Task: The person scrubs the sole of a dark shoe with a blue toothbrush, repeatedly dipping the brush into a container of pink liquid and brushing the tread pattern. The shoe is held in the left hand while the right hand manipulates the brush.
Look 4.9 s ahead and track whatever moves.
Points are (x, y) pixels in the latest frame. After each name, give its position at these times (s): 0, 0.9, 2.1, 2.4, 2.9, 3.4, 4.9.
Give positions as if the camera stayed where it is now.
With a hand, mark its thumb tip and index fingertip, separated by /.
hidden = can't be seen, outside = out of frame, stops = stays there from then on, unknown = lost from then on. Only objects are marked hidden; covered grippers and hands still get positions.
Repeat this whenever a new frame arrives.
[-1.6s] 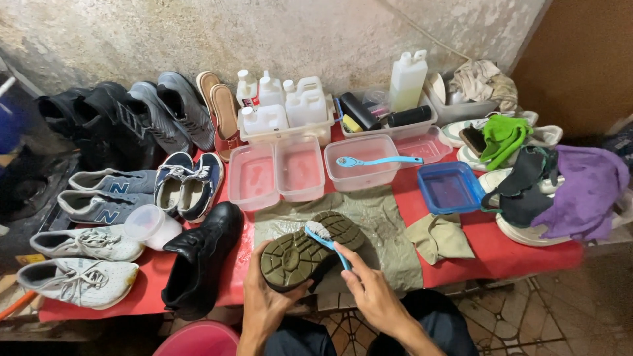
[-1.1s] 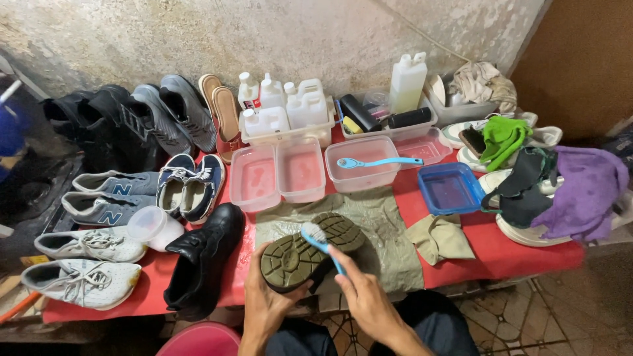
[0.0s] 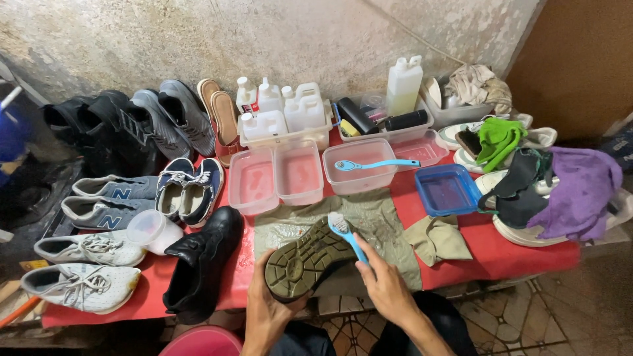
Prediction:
blue brush with white bristles: (357, 250) (354, 243) (356, 237) (352, 243) (353, 239) (360, 275) (356, 279)
left hand: (311, 294)/(277, 249) (307, 297)/(273, 256) (305, 312)/(268, 269) (305, 307)/(269, 268) (306, 310)/(273, 269) (304, 300)/(269, 256) (306, 297)/(278, 253)
right hand: (359, 263)/(353, 233) (360, 258)/(354, 232) (364, 253)/(358, 227) (359, 260)/(351, 234) (360, 254)/(352, 229) (367, 294)/(364, 262) (361, 300)/(358, 268)

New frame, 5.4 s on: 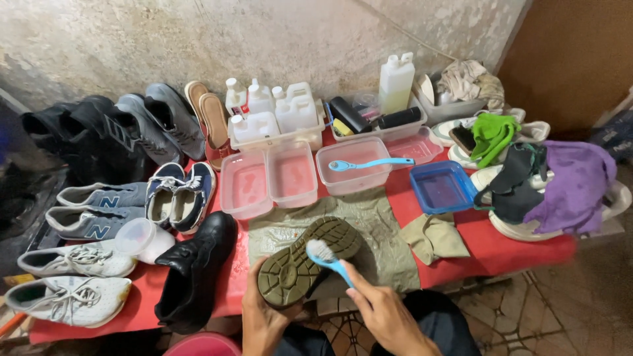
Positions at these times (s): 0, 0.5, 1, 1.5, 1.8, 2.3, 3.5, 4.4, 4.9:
dark shoe with olive tread sole: (305, 262) (303, 264) (296, 259) (295, 229) (301, 240) (306, 252) (303, 255) (310, 262) (306, 262)
blue brush with white bristles: (342, 272) (338, 200) (296, 179) (352, 230) (357, 239) (349, 277) (353, 269) (369, 266) (360, 278)
left hand: (305, 301)/(271, 257) (299, 307)/(265, 270) (310, 297)/(255, 265) (296, 250)/(245, 211) (306, 268)/(266, 231) (306, 288)/(266, 250) (305, 286)/(260, 254) (304, 306)/(263, 267) (304, 306)/(264, 264)
right hand: (350, 293)/(343, 258) (347, 214)/(343, 190) (296, 183)/(299, 180) (359, 245)/(349, 219) (360, 254)/(356, 231) (355, 296)/(347, 266) (357, 289)/(352, 256) (373, 284)/(371, 254) (366, 297)/(360, 268)

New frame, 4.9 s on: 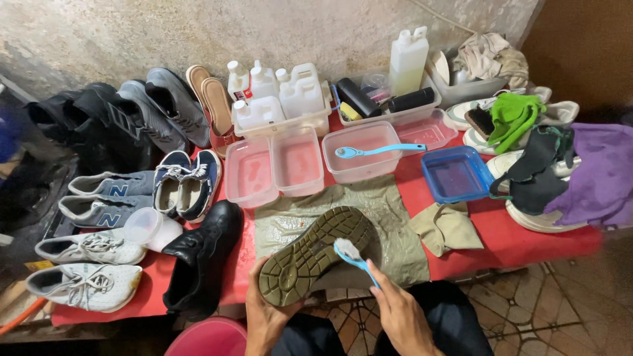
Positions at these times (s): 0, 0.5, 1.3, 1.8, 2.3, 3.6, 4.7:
dark shoe with olive tread sole: (313, 254) (315, 251) (315, 251) (313, 255) (314, 259) (317, 269) (310, 241)
blue brush with white bristles: (368, 271) (373, 276) (384, 264) (353, 267) (344, 260) (318, 179) (347, 231)
left hand: (310, 298)/(270, 256) (309, 294)/(273, 252) (309, 296)/(271, 255) (311, 297)/(271, 259) (311, 299)/(273, 260) (309, 302)/(281, 274) (316, 270)/(278, 231)
right hand: (374, 290)/(368, 261) (375, 296)/(372, 267) (391, 284)/(386, 256) (360, 281)/(349, 253) (348, 275)/(340, 248) (317, 184)/(322, 179) (352, 241)/(340, 223)

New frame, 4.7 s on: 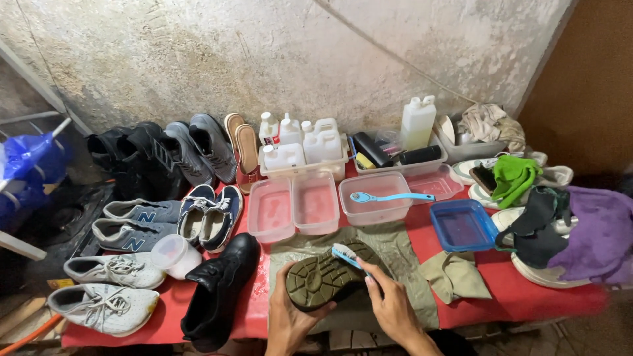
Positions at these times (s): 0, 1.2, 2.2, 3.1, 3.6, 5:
dark shoe with olive tread sole: (329, 275) (337, 280) (335, 282) (336, 288) (336, 287) (340, 291)
blue brush with white bristles: (363, 269) (367, 295) (380, 276) (358, 300) (358, 300) (376, 298)
left hand: (334, 303)/(300, 264) (338, 311)/(304, 272) (335, 317)/(303, 273) (336, 325)/(300, 283) (335, 327)/(302, 283) (337, 332)/(304, 286)
right hand: (368, 279)/(357, 261) (368, 303)/(359, 282) (378, 283)/(373, 265) (357, 308)/(351, 289) (356, 307)/(347, 291) (370, 300)/(364, 280)

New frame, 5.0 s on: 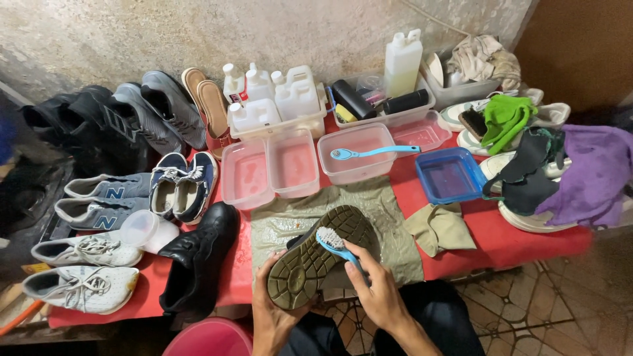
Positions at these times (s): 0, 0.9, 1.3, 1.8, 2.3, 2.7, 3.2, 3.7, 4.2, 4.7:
blue brush with white bristles: (354, 261) (332, 243) (336, 263) (335, 256) (339, 254) (344, 259) (342, 261) (312, 167) (312, 188) (349, 247)
left hand: (315, 298)/(277, 256) (314, 297)/(278, 255) (314, 294)/(276, 255) (314, 295)/(276, 255) (313, 294)/(274, 256) (314, 294)/(275, 257) (315, 294)/(276, 257) (321, 297)/(278, 265) (316, 288)/(272, 249) (317, 281)/(277, 247)
right hand: (348, 264)/(342, 242) (327, 247)/(329, 224) (336, 266)/(333, 245) (332, 260)/(331, 239) (337, 259)/(333, 238) (334, 258)/(333, 237) (328, 260)/(324, 243) (318, 164)/(307, 163) (299, 187)/(296, 174) (334, 245)/(332, 235)

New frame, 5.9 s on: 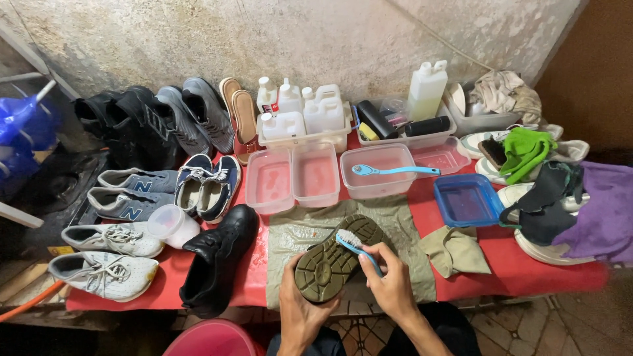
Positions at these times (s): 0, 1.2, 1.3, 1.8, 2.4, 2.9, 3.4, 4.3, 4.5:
blue brush with white bristles: (373, 261) (375, 261) (384, 250) (375, 265) (373, 265) (390, 252) (373, 279) (362, 247) (371, 272)
left hand: (340, 292)/(306, 253) (347, 290)/(309, 254) (346, 294)/(312, 254) (345, 294)/(309, 256) (346, 296)/(310, 256) (344, 301)/(311, 257) (345, 305)/(309, 260) (339, 303)/(307, 260) (336, 303)/(302, 261)
right hand: (363, 256)/(361, 256) (357, 257)/(357, 243) (369, 246)/(371, 232) (357, 262)/(357, 248) (356, 260)/(356, 247) (376, 247)/(378, 239) (353, 274)/(353, 257) (344, 239)/(346, 231) (349, 266)/(350, 255)

